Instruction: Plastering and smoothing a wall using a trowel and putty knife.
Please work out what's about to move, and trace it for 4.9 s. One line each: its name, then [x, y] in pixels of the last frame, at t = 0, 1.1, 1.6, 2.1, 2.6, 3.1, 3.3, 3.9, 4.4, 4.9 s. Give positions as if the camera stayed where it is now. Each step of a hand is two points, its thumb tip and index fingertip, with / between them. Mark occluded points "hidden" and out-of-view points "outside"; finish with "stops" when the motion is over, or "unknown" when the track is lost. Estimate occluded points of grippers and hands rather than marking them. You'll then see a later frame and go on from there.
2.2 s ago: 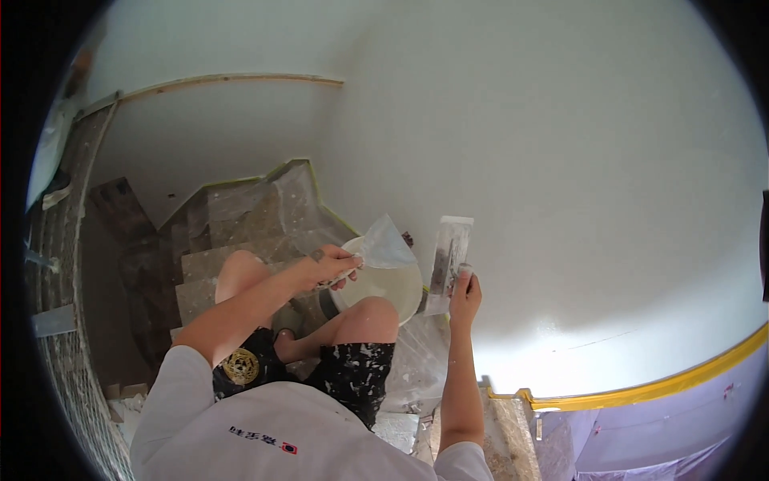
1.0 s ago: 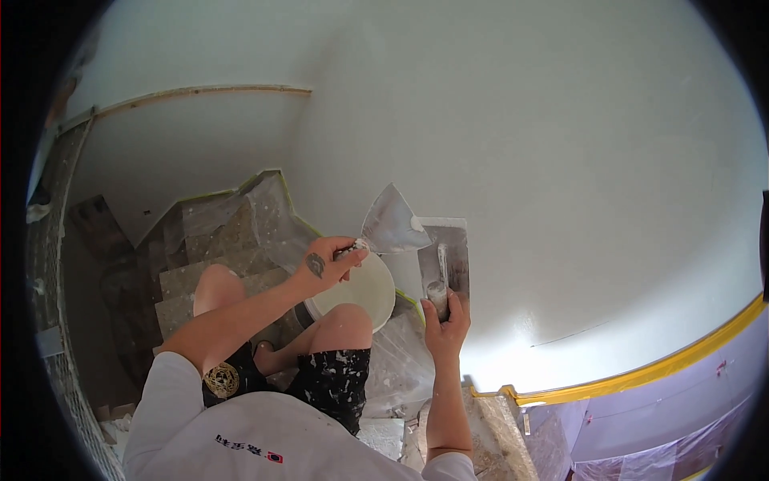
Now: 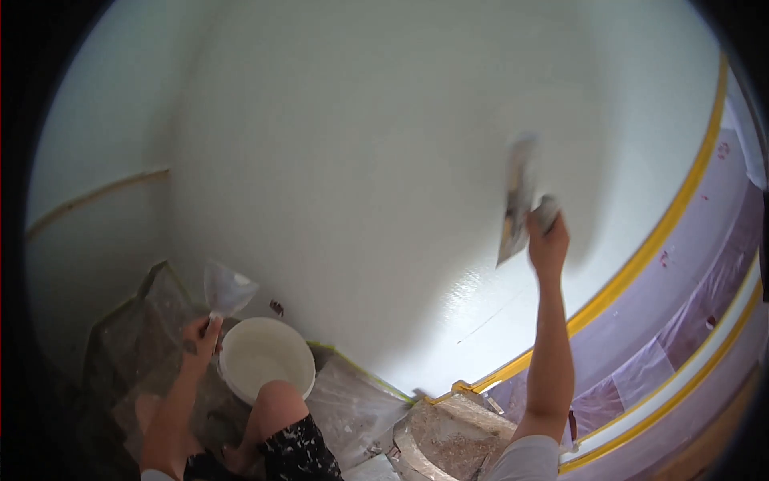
wide metal putty knife: [223, 297] [223, 305] [222, 303] [217, 304] [244, 312] [351, 368] [344, 350] [275, 326] [268, 326] [263, 327]
rectangular steel plastering trowel: [519, 201] [534, 115] [398, 221] [366, 311] [375, 354] [453, 363] [381, 360] [607, 202] [504, 208] [396, 312]
left hand: [216, 320]/[217, 332] [216, 325]/[219, 332] [216, 326]/[221, 332] [214, 328]/[218, 330] [236, 335]/[241, 341] [332, 377]/[334, 386] [321, 366]/[325, 375] [257, 341]/[264, 349] [252, 342]/[259, 349] [247, 343]/[255, 351]
right hand: [531, 218]/[539, 219] [547, 119]/[556, 117] [412, 229]/[415, 221] [367, 319]/[367, 317] [386, 357]/[388, 356] [430, 360]/[424, 356] [389, 359]/[397, 356] [611, 208]/[617, 218] [514, 218]/[526, 214] [399, 321]/[401, 317]

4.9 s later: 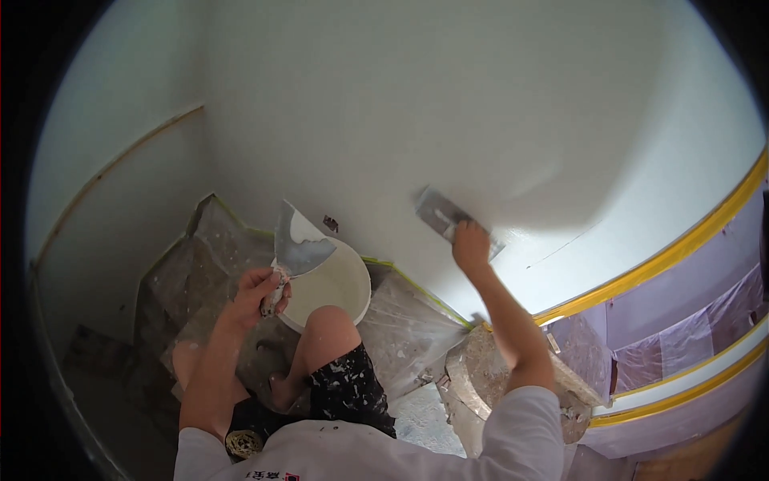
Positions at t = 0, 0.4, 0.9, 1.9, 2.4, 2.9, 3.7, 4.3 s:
wide metal putty knife: [294, 253] [304, 256] [365, 289] [218, 224] [225, 220] [240, 221] [247, 223] [250, 226]
rectangular steel plastering trowel: [458, 225] [416, 268] [474, 276] [274, 231] [289, 239] [299, 239] [295, 245] [297, 247]
left hand: [274, 274]/[285, 282] [283, 275]/[293, 283] [340, 306]/[348, 315] [223, 248]/[229, 256] [232, 244]/[239, 253] [242, 247]/[249, 254] [246, 246]/[255, 253] [250, 250]/[258, 256]
right hand: [461, 236]/[464, 231] [430, 272]/[438, 269] [468, 276]/[458, 260] [277, 223]/[279, 223] [289, 231]/[292, 228] [303, 223]/[302, 225] [307, 225]/[290, 234] [311, 222]/[293, 226]

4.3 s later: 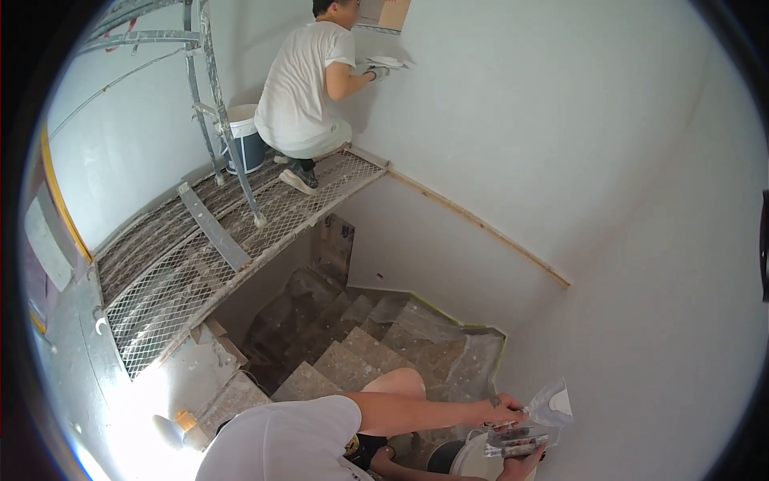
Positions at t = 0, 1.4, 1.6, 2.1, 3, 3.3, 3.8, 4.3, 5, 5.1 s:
wide metal putty knife: [544, 408] [544, 409] [544, 410] [543, 410] [521, 453] [538, 433] [559, 458] [548, 430] [539, 428] [539, 427]
rectangular steel plastering trowel: [521, 441] [529, 439] [530, 442] [534, 440] [540, 476] [556, 478] outside hidden hidden hidden
left hand: [528, 416]/[522, 423] [527, 418]/[516, 427] [527, 417]/[519, 426] [524, 419]/[517, 424] [504, 453]/[493, 455] [520, 436]/[512, 443] [532, 457]/[529, 467] [532, 429]/[530, 441] [521, 427]/[518, 437] [521, 426]/[518, 437]
right hand: [548, 442]/[537, 430] [556, 439]/[553, 428] [555, 440]/[551, 433] [559, 451]/[555, 433] [531, 473]/[534, 480] outside outside unknown

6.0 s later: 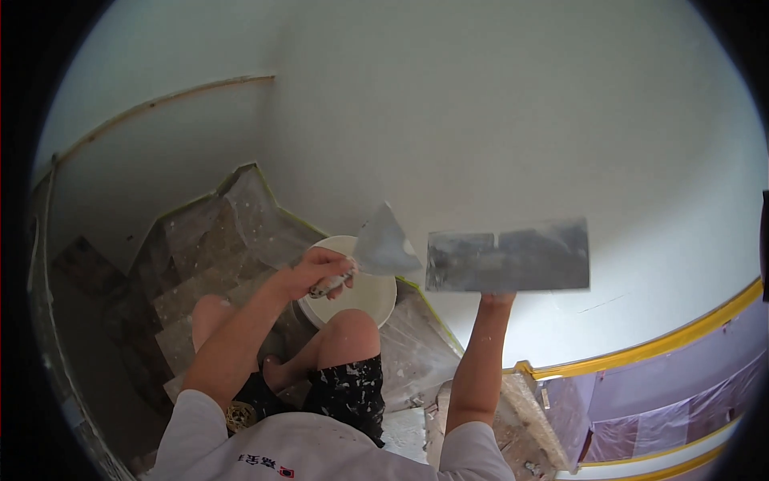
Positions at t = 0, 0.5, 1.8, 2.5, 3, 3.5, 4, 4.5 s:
wide metal putty knife: [377, 250] [376, 248] [355, 251] [371, 249] [377, 266] [372, 246] [356, 226] [329, 226]
rectangular steel plastering trowel: [508, 256] [495, 305] [526, 240] [507, 227] [503, 259] [420, 252] [448, 247] [580, 306]
left hand: [345, 261]/[352, 271] [344, 265]/[350, 278] [328, 264]/[333, 275] [344, 263]/[347, 276] [356, 280]/[358, 291] [345, 266]/[354, 278] [336, 248]/[334, 258] [312, 243]/[312, 253]
right hand: [497, 250]/[493, 236] [494, 318]/[497, 316] [520, 240]/[522, 253] [505, 223]/[497, 204] [508, 232]/[498, 220] [433, 249]/[434, 245] [453, 260]/[456, 258] [576, 315]/[578, 318]

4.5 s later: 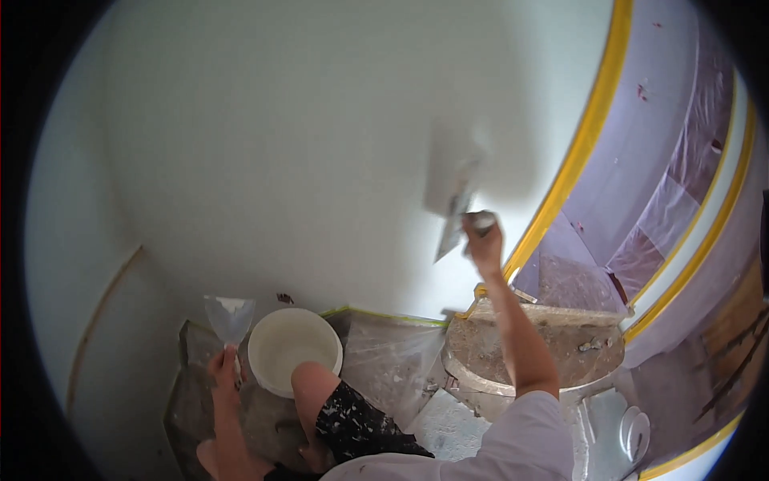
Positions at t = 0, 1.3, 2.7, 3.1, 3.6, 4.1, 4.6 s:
wide metal putty knife: [229, 326] [230, 334] [245, 331] [248, 336] [242, 333] [245, 329] [231, 323]
rectangular steel plastering trowel: [458, 210] [308, 140] [552, 146] [520, 131] [334, 96] [267, 224] [280, 289]
left hand: [229, 347]/[237, 353] [230, 355]/[239, 362] [238, 354]/[250, 361] [242, 360]/[253, 364] [240, 359]/[250, 363] [240, 356]/[253, 359] [234, 355]/[247, 351]
right hand: [462, 220]/[468, 220] [301, 144]/[319, 144] [560, 152]/[567, 154] [521, 129]/[531, 137] [325, 94]/[349, 94] [270, 233]/[264, 214] [283, 285]/[287, 290]

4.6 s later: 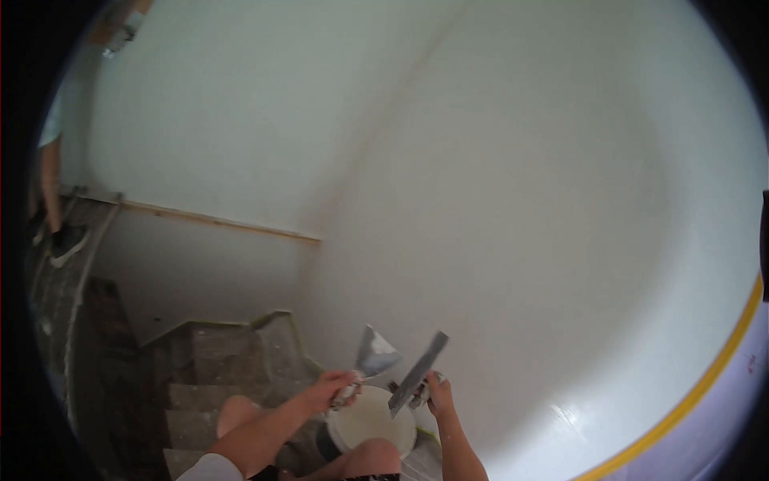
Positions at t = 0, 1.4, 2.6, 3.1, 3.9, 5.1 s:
wide metal putty knife: [373, 358] [373, 357] [372, 363] [370, 366] [299, 346] [346, 454]
rectangular steel plastering trowel: [418, 373] [364, 402] [359, 394] [370, 394] [404, 427] outside
left hand: [351, 376]/[360, 382] [356, 372]/[365, 381] [347, 381]/[352, 383] [349, 381]/[356, 384] [284, 352]/[286, 360] [342, 454]/[340, 449]
right hand: [424, 372]/[422, 377] [374, 389]/[368, 389] [379, 389]/[376, 388] [382, 386]/[376, 386] [412, 423]/[417, 415] outside

